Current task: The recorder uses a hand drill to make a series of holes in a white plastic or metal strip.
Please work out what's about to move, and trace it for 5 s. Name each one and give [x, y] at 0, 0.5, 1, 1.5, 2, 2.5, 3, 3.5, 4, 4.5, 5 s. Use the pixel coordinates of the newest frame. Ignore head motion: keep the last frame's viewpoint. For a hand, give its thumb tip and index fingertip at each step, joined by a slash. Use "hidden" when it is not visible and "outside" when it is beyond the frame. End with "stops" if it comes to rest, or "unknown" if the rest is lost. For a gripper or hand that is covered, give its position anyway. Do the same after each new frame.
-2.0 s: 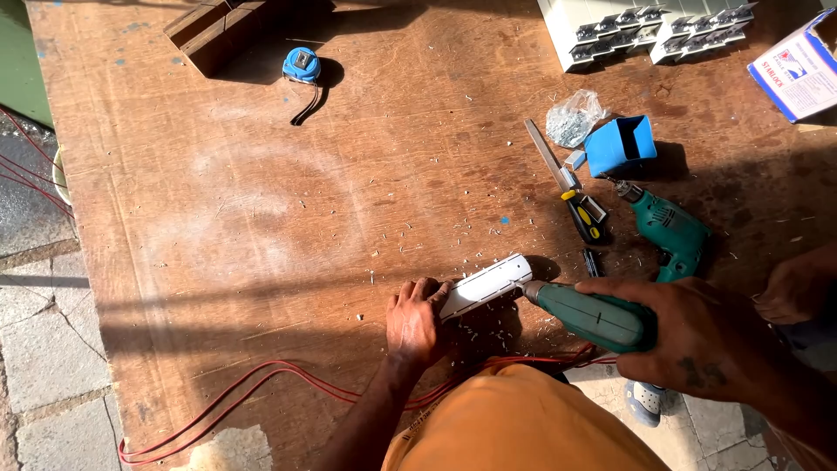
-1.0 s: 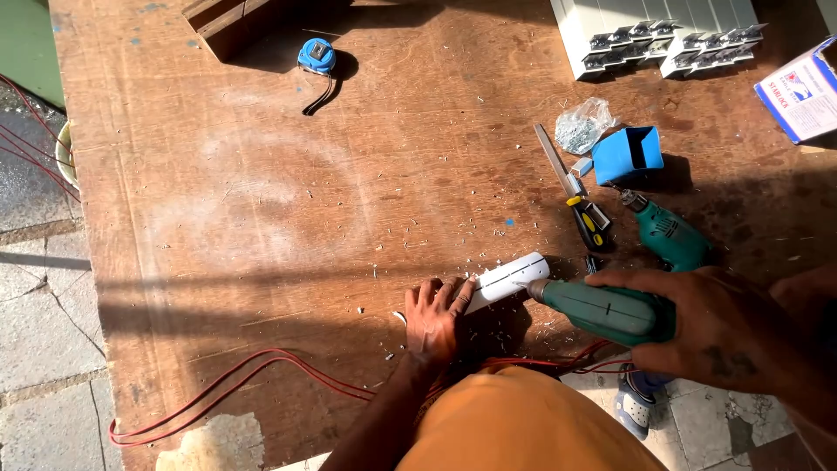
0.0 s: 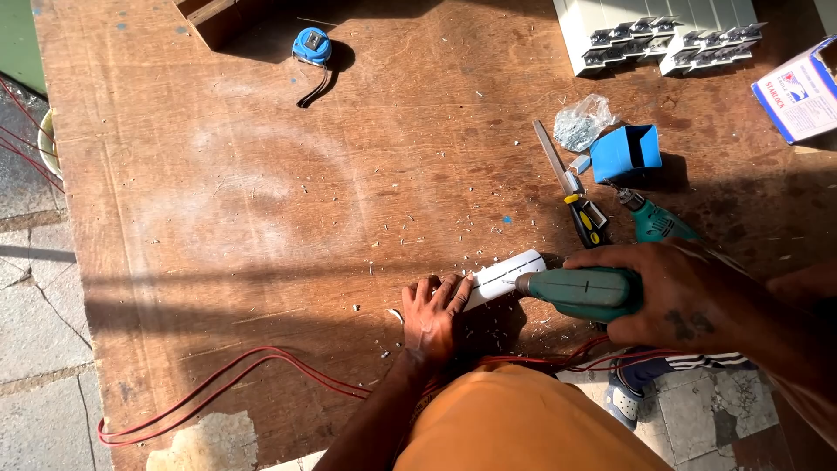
green electric drill: [583, 290] [605, 313] [600, 328] [602, 323] [591, 307] [585, 309] [611, 331] [589, 329] [577, 320] [593, 335] [584, 323]
left hand: [461, 318]/[468, 276] [456, 316]/[469, 275] [466, 324]/[463, 273] [464, 323]/[463, 274] [465, 326]/[463, 273] [467, 329]/[467, 270] [461, 325]/[454, 283] [462, 326]/[456, 283] [461, 326]/[457, 285] [469, 335]/[462, 285] [470, 323]/[463, 287]
right hand: [595, 346]/[567, 271] [643, 367]/[600, 280] [617, 387]/[594, 295] [619, 381]/[598, 293] [607, 360]/[584, 278] [600, 366]/[575, 282] [633, 398]/[608, 301] [605, 391]/[583, 299] [597, 372]/[565, 288] [629, 390]/[584, 304] [614, 384]/[573, 293]

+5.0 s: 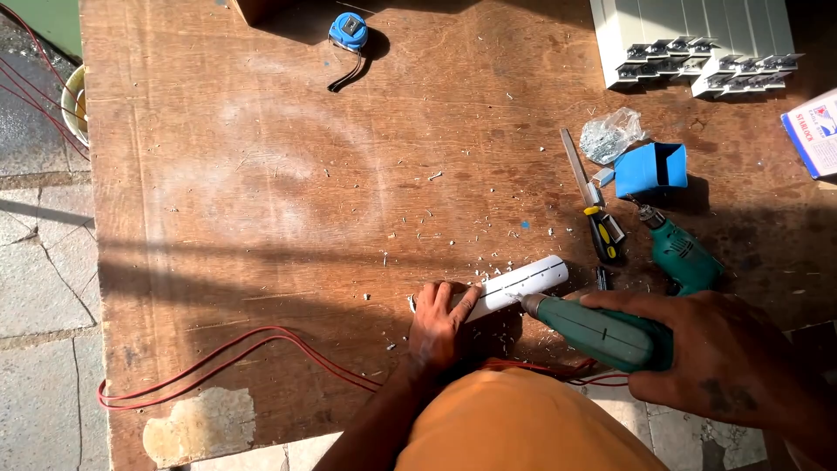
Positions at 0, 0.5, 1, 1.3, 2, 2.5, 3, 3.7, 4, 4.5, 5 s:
green electric drill: [599, 331] [589, 324] [604, 340] [634, 328] [608, 323] [606, 321] [640, 337] [619, 334] [618, 333] [605, 325] [587, 319]
white plastic pipe with marked lines: [511, 288] [511, 288] [509, 293] [511, 283] [511, 281] [516, 278] [525, 273] [523, 272] [522, 271] [522, 271] [531, 272]
left hand: [479, 321]/[475, 284] [475, 316]/[475, 284] [477, 330]/[475, 289] [470, 341]/[473, 282] [471, 336]/[473, 281] [477, 336]/[480, 280] [485, 314]/[470, 270] stops
right hand: [625, 395]/[589, 301] [613, 376]/[580, 299] [644, 393]/[596, 309] [667, 387]/[633, 301] [620, 381]/[602, 294] [632, 385]/[598, 294] [643, 390]/[637, 302] [618, 391]/[618, 311] [619, 389]/[618, 308] [612, 381]/[606, 298] [593, 369]/[576, 293]

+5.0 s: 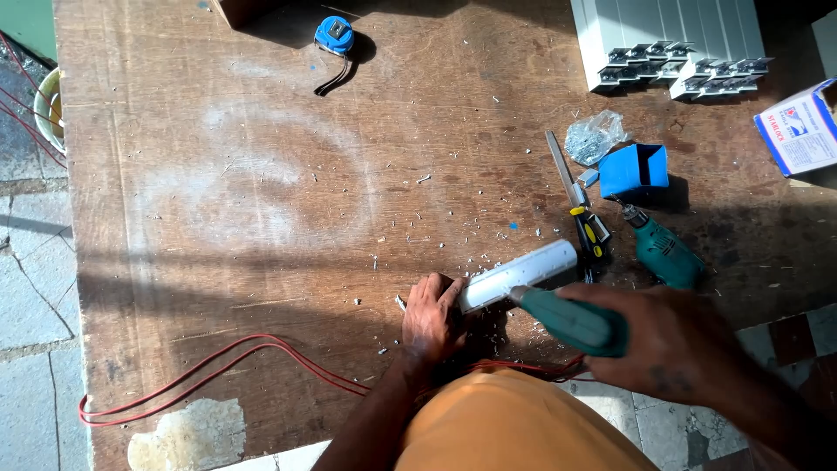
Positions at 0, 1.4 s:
green electric drill: [573, 321] [600, 330]
right hand: [580, 370]/[561, 295] [614, 386]/[599, 304]

